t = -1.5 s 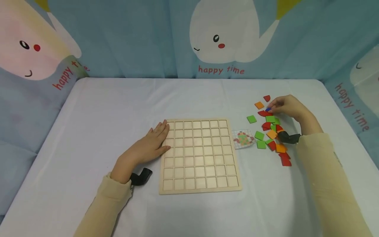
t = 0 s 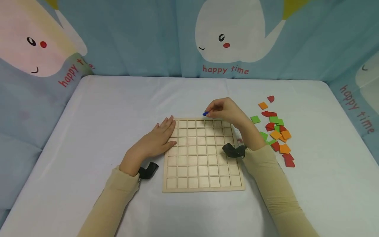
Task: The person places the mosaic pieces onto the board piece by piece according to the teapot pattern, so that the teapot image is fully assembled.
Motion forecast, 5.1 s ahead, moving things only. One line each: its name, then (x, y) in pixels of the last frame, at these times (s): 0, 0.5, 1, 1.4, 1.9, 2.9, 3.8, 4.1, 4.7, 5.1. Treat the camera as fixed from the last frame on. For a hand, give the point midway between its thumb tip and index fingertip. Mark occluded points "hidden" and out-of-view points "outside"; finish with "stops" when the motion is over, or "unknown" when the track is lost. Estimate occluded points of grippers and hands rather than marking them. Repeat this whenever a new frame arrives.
blue semicircle piece: (205, 113) (199, 122) (199, 124) (199, 125) (203, 125) stops
right hand: (203, 114) (196, 122) (197, 124) (196, 124) (200, 122) (270, 118) (270, 123) (269, 126) stops

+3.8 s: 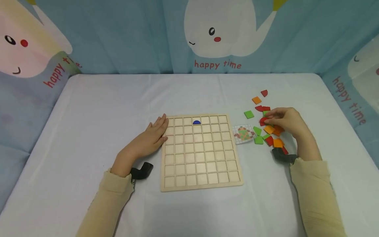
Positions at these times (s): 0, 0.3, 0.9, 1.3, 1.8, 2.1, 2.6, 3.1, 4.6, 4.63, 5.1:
red quarter-circle piece: (264, 121) (262, 121) (262, 121) (263, 120) (262, 120) (258, 119) (254, 119) (246, 118) (192, 125) (192, 125) (189, 128)
right hand: (264, 118) (263, 121) (264, 122) (265, 122) (265, 118) (261, 118) (257, 118) (248, 117) (191, 123) (190, 124) (185, 125)

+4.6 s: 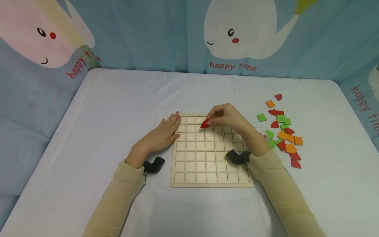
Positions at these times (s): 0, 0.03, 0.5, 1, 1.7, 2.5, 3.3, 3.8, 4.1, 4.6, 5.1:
right hand: (204, 122) (203, 123) (198, 123) (198, 124) (199, 125) (209, 119) (257, 118) (276, 127) (283, 130) (283, 132) (281, 135)

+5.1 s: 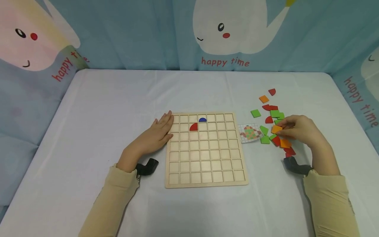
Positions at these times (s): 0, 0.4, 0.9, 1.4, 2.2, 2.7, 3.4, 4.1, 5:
orange square piece: (277, 130) (277, 129) (277, 124) (250, 118) (208, 123) (203, 125) stops
right hand: (276, 131) (276, 130) (277, 123) (252, 118) (207, 123) (201, 123) (201, 125) (200, 124) (193, 125)

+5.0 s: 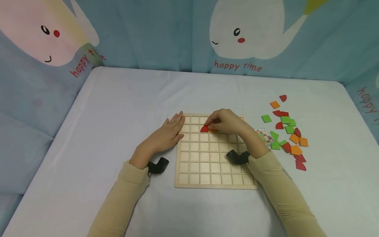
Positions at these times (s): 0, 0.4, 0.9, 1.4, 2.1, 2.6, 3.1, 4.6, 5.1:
right hand: (205, 127) (227, 123) (262, 121) (277, 121) (281, 125) (280, 126) (277, 126) (276, 128) (276, 122)

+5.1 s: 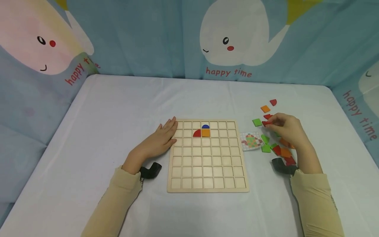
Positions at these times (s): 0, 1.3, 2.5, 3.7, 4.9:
red quarter-circle piece: (266, 123) (249, 122) (217, 127) (215, 133) (215, 133)
right hand: (265, 125) (248, 122) (216, 128) (213, 132) (245, 124)

